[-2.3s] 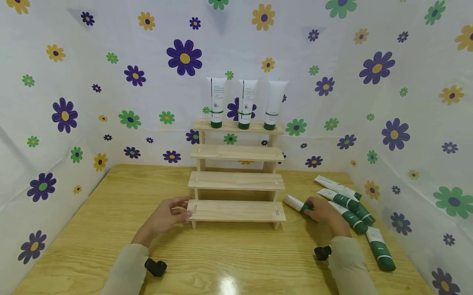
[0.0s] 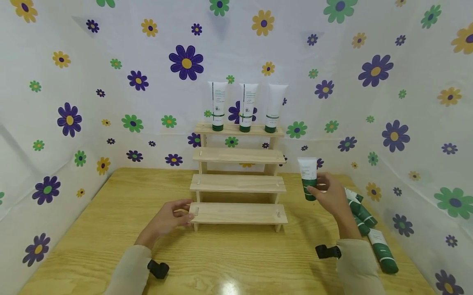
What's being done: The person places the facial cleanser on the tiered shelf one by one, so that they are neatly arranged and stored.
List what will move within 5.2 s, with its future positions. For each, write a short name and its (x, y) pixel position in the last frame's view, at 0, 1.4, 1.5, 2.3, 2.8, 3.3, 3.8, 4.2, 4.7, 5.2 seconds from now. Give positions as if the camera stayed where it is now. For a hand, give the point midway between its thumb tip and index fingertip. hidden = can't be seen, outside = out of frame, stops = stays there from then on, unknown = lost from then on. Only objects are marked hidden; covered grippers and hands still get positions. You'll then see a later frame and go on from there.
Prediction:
short white and green cleanser tube: (309, 179) (266, 140) (263, 140) (241, 137) (234, 139) stops
right hand: (310, 180) (268, 144) (265, 144) (243, 141) (238, 142) (236, 141) (234, 141) (234, 141) (235, 142) (260, 146)

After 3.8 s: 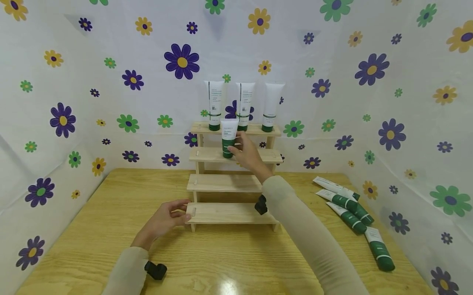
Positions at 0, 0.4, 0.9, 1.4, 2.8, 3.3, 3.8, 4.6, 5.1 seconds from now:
short white and green cleanser tube: (336, 198) (336, 198) (336, 198) (336, 198) (335, 197) (333, 197) (325, 186) (310, 164) (295, 148)
right hand: (231, 141) (231, 141) (232, 142) (257, 146) (340, 194) (338, 198) unknown

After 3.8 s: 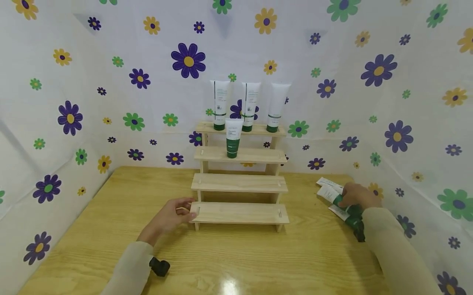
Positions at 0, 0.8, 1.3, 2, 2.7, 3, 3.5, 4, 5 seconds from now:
short white and green cleanser tube: (329, 186) (315, 164) (300, 148) (281, 141) (268, 140) (265, 140) stops

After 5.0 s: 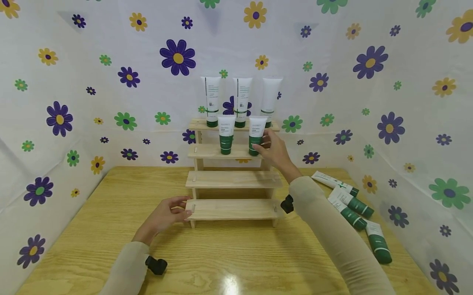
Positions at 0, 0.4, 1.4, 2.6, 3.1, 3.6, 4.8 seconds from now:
short white and green cleanser tube: (347, 213) (347, 213) (347, 213) (347, 213) (343, 210) (341, 211) (318, 189)
right hand: (257, 140) (257, 140) (276, 143) (324, 184) (341, 202) (342, 207) (317, 186)

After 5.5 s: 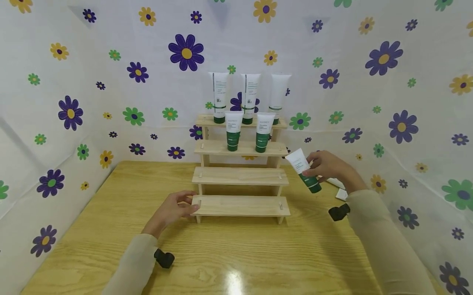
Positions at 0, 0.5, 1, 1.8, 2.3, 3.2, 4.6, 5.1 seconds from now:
short white and green cleanser tube: (305, 171) (290, 168) (275, 162) (252, 160) (240, 162) (232, 161) stops
right hand: (303, 169) (289, 166) (276, 161) (254, 157) (244, 160) (235, 162) (234, 164) (263, 164)

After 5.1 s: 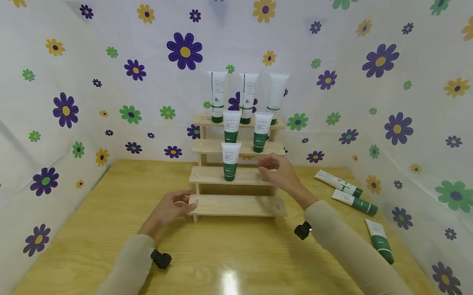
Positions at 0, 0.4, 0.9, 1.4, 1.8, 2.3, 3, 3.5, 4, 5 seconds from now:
short white and green cleanser tube: (355, 202) (355, 202) (355, 202) (354, 201) (353, 204) (352, 203) (337, 189) (317, 176) (305, 168) (274, 163)
right hand: (260, 164) (307, 172) (347, 187) (359, 196) (356, 198) (352, 201) (333, 190) (314, 176) (302, 169) (272, 164)

